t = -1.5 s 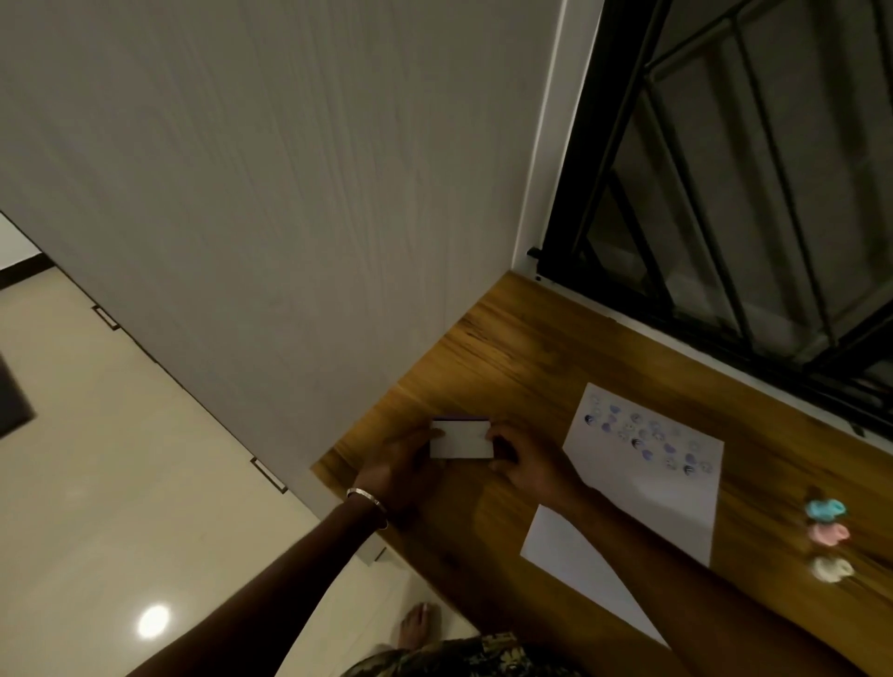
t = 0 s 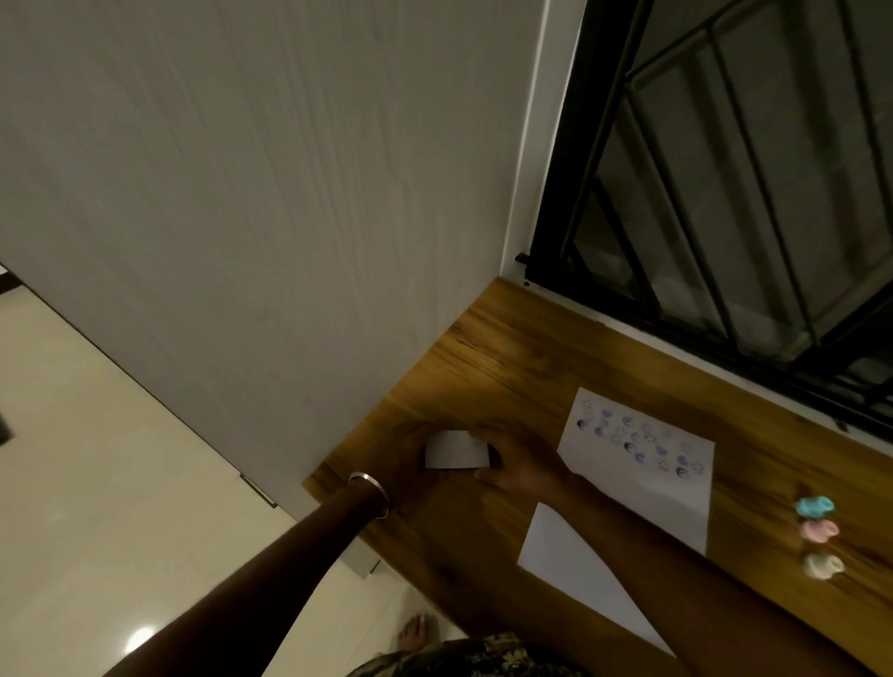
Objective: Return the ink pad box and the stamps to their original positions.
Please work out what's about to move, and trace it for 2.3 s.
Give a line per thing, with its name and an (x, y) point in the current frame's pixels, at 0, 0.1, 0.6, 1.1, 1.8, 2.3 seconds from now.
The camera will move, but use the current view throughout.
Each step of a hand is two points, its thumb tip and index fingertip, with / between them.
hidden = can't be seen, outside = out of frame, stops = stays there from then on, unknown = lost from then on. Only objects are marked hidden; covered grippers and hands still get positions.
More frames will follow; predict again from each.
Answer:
white-lidded ink pad box: (456, 449) (458, 448) (522, 425) (663, 442) (758, 513) (762, 522)
left hand: (436, 459)/(431, 419) (441, 447)/(431, 417) (505, 445)/(500, 398) (638, 458)/(642, 418) (727, 505)/(765, 483) (746, 503)/(770, 500)
right hand: (473, 471)/(470, 428) (473, 468)/(470, 425) (541, 446)/(541, 399) (678, 473)/(685, 435) (761, 539)/(789, 517) (756, 548)/(790, 536)

